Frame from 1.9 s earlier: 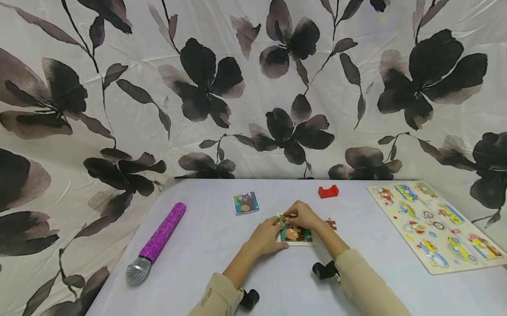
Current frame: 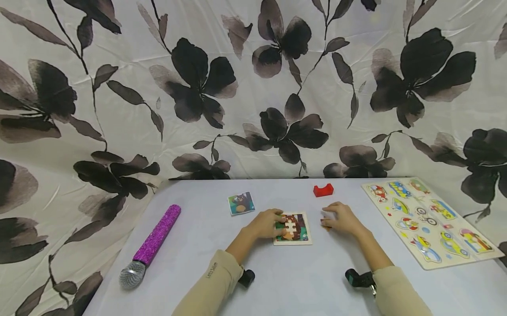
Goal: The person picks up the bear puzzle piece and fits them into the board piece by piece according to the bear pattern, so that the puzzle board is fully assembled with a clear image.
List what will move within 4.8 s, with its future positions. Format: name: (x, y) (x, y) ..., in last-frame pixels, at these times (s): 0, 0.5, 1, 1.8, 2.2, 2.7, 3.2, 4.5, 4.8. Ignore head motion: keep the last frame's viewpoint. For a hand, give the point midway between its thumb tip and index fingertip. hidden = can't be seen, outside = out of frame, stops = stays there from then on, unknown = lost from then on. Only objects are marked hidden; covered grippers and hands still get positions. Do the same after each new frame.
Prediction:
brown bear center puzzle piece: (326, 222) (321, 218) (294, 219) (289, 222) (289, 222) (290, 222) (289, 224) (296, 214) (308, 191)
right hand: (313, 216) (310, 216) (284, 219) (281, 220) (281, 220) (282, 220) (279, 224) (286, 212) (301, 183)

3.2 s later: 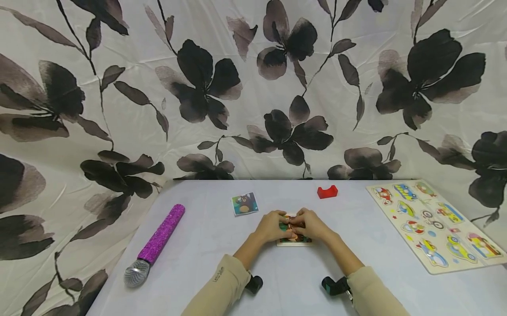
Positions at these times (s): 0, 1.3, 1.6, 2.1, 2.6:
brown bear center puzzle piece: (292, 226) (300, 215) (313, 192) (295, 222) (293, 227)
right hand: (283, 225) (290, 213) (305, 185) (288, 217) (284, 225)

